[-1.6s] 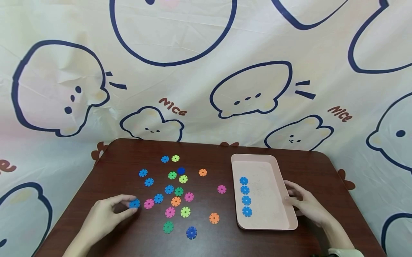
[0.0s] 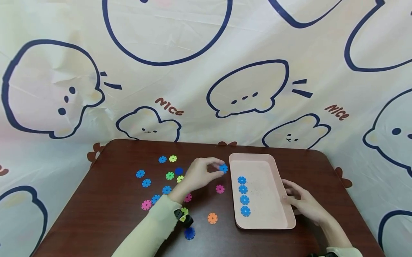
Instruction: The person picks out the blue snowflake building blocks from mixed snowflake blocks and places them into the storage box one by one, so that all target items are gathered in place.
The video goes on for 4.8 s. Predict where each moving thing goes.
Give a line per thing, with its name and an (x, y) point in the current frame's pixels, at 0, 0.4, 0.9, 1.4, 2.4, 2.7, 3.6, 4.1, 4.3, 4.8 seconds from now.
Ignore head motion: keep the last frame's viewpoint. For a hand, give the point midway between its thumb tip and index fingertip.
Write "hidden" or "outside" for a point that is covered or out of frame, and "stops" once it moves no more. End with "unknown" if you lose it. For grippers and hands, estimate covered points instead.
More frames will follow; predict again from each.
blue snowflake block: (223, 168) (239, 168) (242, 171) stops
left hand: (220, 168) (235, 167) (239, 170) (238, 169) (218, 174) (208, 177) (169, 181) (162, 191) stops

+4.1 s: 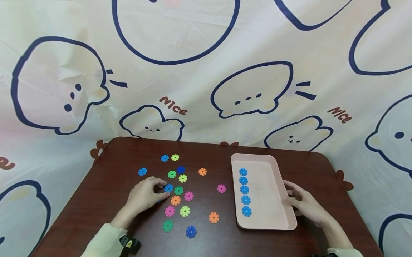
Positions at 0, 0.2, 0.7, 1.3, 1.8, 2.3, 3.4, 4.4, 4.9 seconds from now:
blue snowflake block: (169, 188) (169, 188) (170, 189) (170, 190) (170, 191) (170, 191) (212, 188) (263, 205) (263, 210)
left hand: (164, 189) (164, 190) (164, 191) (165, 191) (166, 192) (165, 191) (208, 188) (261, 205) (259, 209)

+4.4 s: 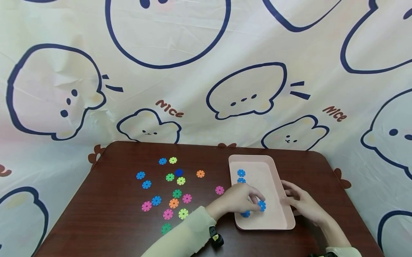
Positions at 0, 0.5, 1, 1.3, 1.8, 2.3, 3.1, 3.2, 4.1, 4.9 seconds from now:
left hand: (259, 206) (257, 210) (260, 205) (257, 199) (237, 195) (213, 194) (170, 193) (164, 194) (154, 201) (157, 201)

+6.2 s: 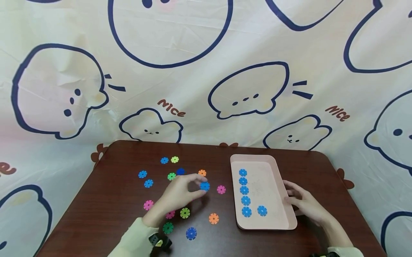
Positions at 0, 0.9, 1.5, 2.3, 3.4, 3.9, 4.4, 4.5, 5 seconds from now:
blue snowflake block: (205, 186) (254, 190) (261, 198) stops
left hand: (202, 187) (252, 191) (258, 198) (259, 194) (199, 182) (167, 176) (148, 180) (146, 181) (145, 183)

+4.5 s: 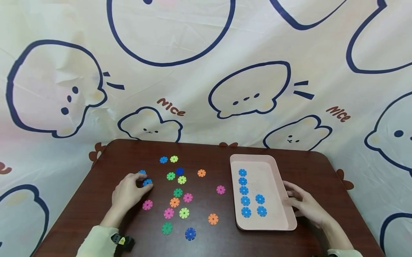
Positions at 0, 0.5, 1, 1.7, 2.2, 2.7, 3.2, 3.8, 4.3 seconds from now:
blue snowflake block: (147, 183) (147, 182) (148, 182) (149, 182) (164, 178) (193, 175) (229, 177) (257, 185) (258, 188)
left hand: (145, 181) (144, 183) (144, 183) (147, 182) (161, 178) (191, 177) (228, 177) (255, 185) (256, 188)

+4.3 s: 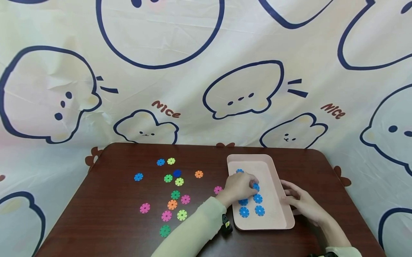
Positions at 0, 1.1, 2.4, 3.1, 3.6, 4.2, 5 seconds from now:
blue snowflake block: (138, 177) (138, 177) hidden (137, 175) (138, 175) (145, 172) (186, 165)
left hand: (254, 187) (241, 175) (148, 168) (134, 175) (135, 175) (143, 171) (185, 165)

